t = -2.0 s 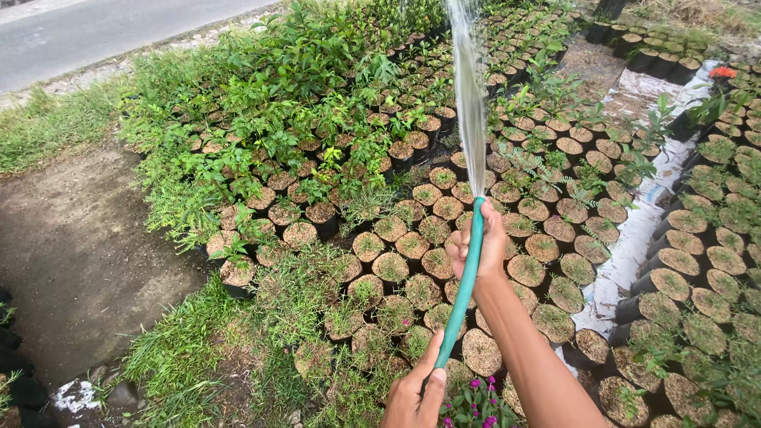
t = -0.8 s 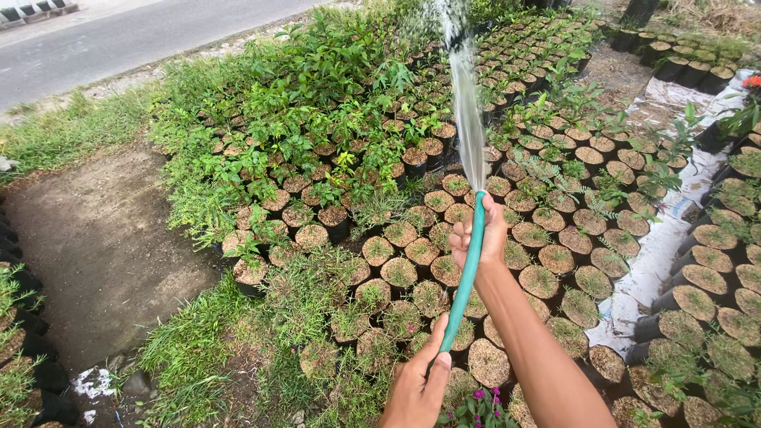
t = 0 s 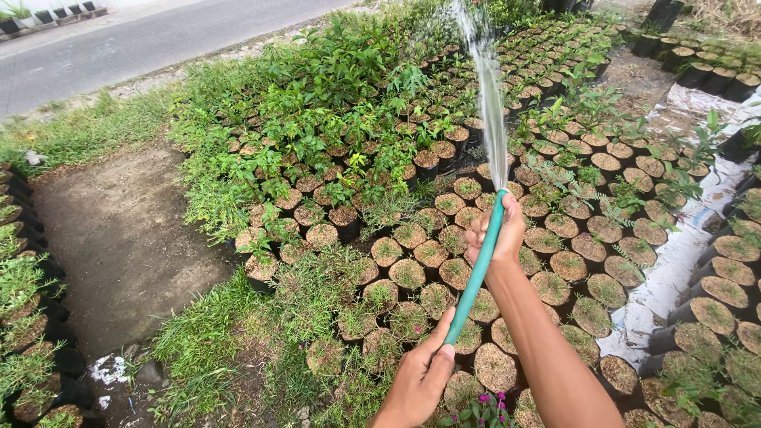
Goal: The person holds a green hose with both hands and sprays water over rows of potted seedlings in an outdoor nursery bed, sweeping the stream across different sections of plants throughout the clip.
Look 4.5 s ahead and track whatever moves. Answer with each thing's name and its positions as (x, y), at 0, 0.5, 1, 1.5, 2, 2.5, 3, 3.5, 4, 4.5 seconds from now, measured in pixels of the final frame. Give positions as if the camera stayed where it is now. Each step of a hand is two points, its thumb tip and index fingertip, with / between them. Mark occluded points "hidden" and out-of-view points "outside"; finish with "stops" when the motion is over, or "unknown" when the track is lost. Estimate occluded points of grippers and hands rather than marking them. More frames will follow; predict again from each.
right hand: (509, 195)/(497, 199) (494, 194)/(485, 211) (477, 189)/(470, 214) (501, 194)/(489, 219) (494, 196)/(485, 219) (491, 199)/(483, 226) (490, 199)/(480, 218) (504, 192)/(492, 221) (513, 194)/(500, 202) (508, 195)/(496, 221)

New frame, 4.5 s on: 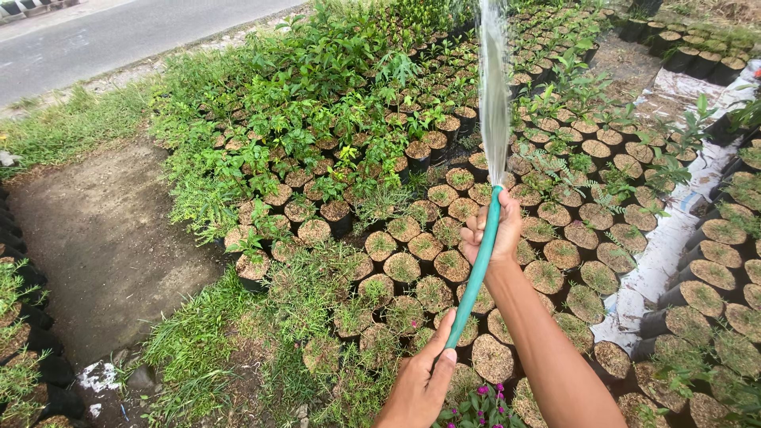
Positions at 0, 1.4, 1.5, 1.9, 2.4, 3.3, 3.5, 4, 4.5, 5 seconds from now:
green garden hose: (478, 269) (429, 274) (424, 273) (407, 279) (384, 283) (349, 295) (346, 296) (326, 302) (322, 306) (338, 308)
left hand: (454, 352)/(450, 308) (425, 352)/(414, 312) (421, 357)/(412, 318) (409, 356)/(396, 318) (389, 365)/(376, 326) (352, 384)/(340, 342) (348, 390)/(337, 348) (328, 393)/(317, 353) (330, 389)/(316, 352) (354, 387)/(340, 354)
right hand: (505, 187)/(494, 214) (421, 199)/(420, 220) (414, 199)/(414, 221) (391, 205)/(395, 227) (364, 206)/(367, 229) (331, 215)/(334, 237) (332, 214)/(334, 241) (314, 221)/(314, 245) (302, 226)/(303, 244) (306, 229)/(308, 249)

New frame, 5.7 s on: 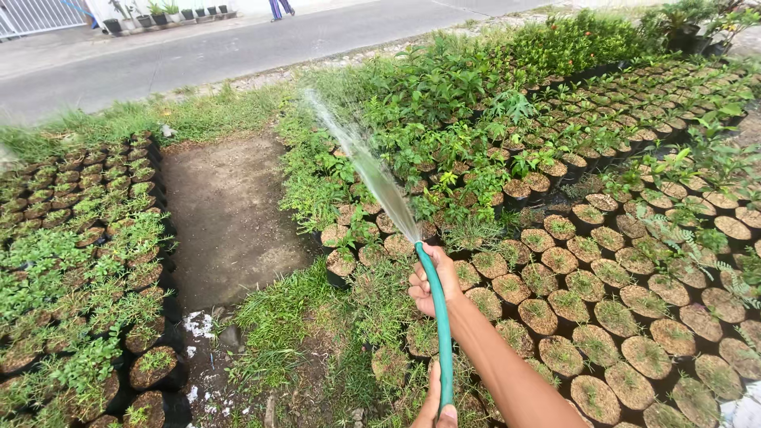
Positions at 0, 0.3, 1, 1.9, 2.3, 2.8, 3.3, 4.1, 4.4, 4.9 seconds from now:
green garden hose: (442, 321) (452, 322) (499, 323) (496, 325) (478, 323) (468, 327) (457, 329) (470, 322) (476, 324) (479, 328)
left hand: (449, 397)/(437, 360) (450, 400)/(437, 364) (484, 412)/(477, 370) (485, 409)/(473, 372) (477, 401)/(463, 367) (471, 404)/(455, 367) (462, 400)/(445, 365) (459, 407)/(448, 371) (460, 405)/(450, 371) (458, 411)/(451, 376)
right hand: (426, 244)/(427, 260) (440, 242)/(438, 259) (507, 240)/(503, 268) (494, 245)/(493, 266) (473, 246)/(472, 263) (452, 250)/(456, 265) (437, 251)/(443, 270) (474, 243)/(470, 268) (487, 246)/(480, 264) (492, 247)/(483, 264)

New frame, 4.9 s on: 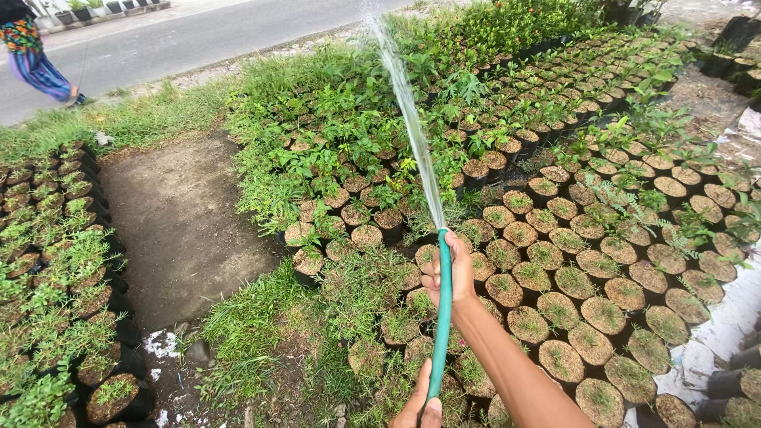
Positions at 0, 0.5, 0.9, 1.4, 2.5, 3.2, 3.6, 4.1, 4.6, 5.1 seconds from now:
green garden hose: (445, 313) (439, 318) (431, 322) (427, 321) (410, 309) (386, 304) stops
left hand: (433, 396)/(423, 363) (439, 404)/(429, 358) (432, 404)/(416, 360) (418, 415)/(409, 377) (410, 405)/(397, 361) (397, 395)/(381, 354) (396, 395)/(377, 354) (394, 395)/(377, 356) stops
right hand: (449, 232)/(443, 250) (439, 237)/(434, 258) (429, 238)/(424, 262) (424, 238)/(420, 258) (401, 228)/(403, 252) (370, 226)/(373, 250) (361, 228)/(363, 248) (367, 226)/(367, 247) (368, 227)/(369, 249) (373, 229)/(375, 257)

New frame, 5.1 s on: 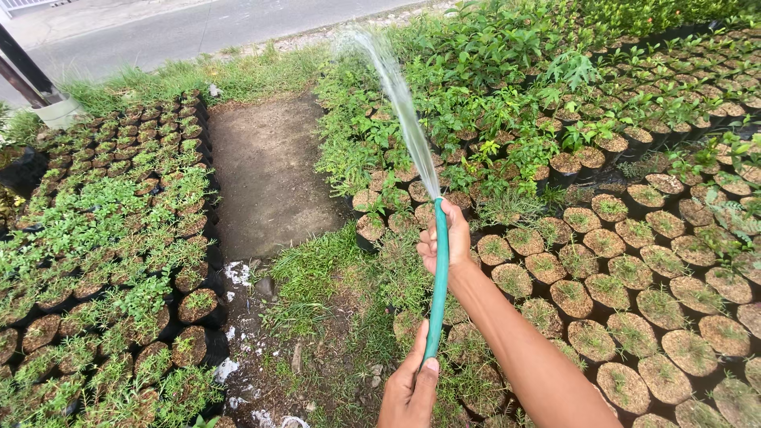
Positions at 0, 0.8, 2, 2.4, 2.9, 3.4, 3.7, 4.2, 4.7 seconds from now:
green garden hose: (441, 278) (443, 286) (460, 287) (463, 287) (473, 285) (467, 285) (472, 281) (476, 284) (479, 297)
left hand: (434, 363)/(423, 325) (438, 369)/(427, 329) (443, 370)/(438, 333) (442, 366)/(438, 333) (445, 366)/(443, 334) (442, 365)/(439, 332) (446, 366)/(445, 333) (451, 364)/(448, 334) (456, 373)/(451, 340)
right hand: (445, 201)/(442, 228) (442, 208)/(440, 233) (471, 213)/(467, 235) (478, 212)/(473, 228) (492, 211)/(488, 214) (482, 209)/(476, 223) (487, 205)/(482, 220) (490, 204)/(484, 215) (495, 221)/(488, 248)

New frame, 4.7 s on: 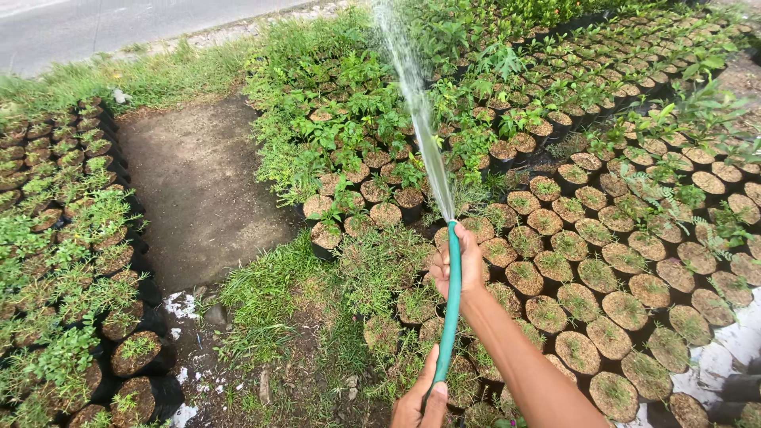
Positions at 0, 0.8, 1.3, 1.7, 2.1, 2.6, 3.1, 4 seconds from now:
green garden hose: (453, 302) (448, 307) (445, 305) (433, 297) (430, 304) (432, 316) (431, 320) (420, 308)
left hand: (441, 383)/(430, 349) (450, 392)/(435, 353) (454, 395)/(438, 354) (443, 386)/(427, 343) (440, 390)/(426, 347) (439, 410)/(421, 364) (440, 422)/(423, 367) (432, 414)/(410, 359)
right hand: (458, 224)/(455, 251) (437, 233)/(436, 253) (430, 226)/(430, 257) (418, 230)/(418, 228) (410, 239)/(415, 238) (416, 246)/(421, 248) (416, 245)/(417, 241) (400, 229)/(403, 226)

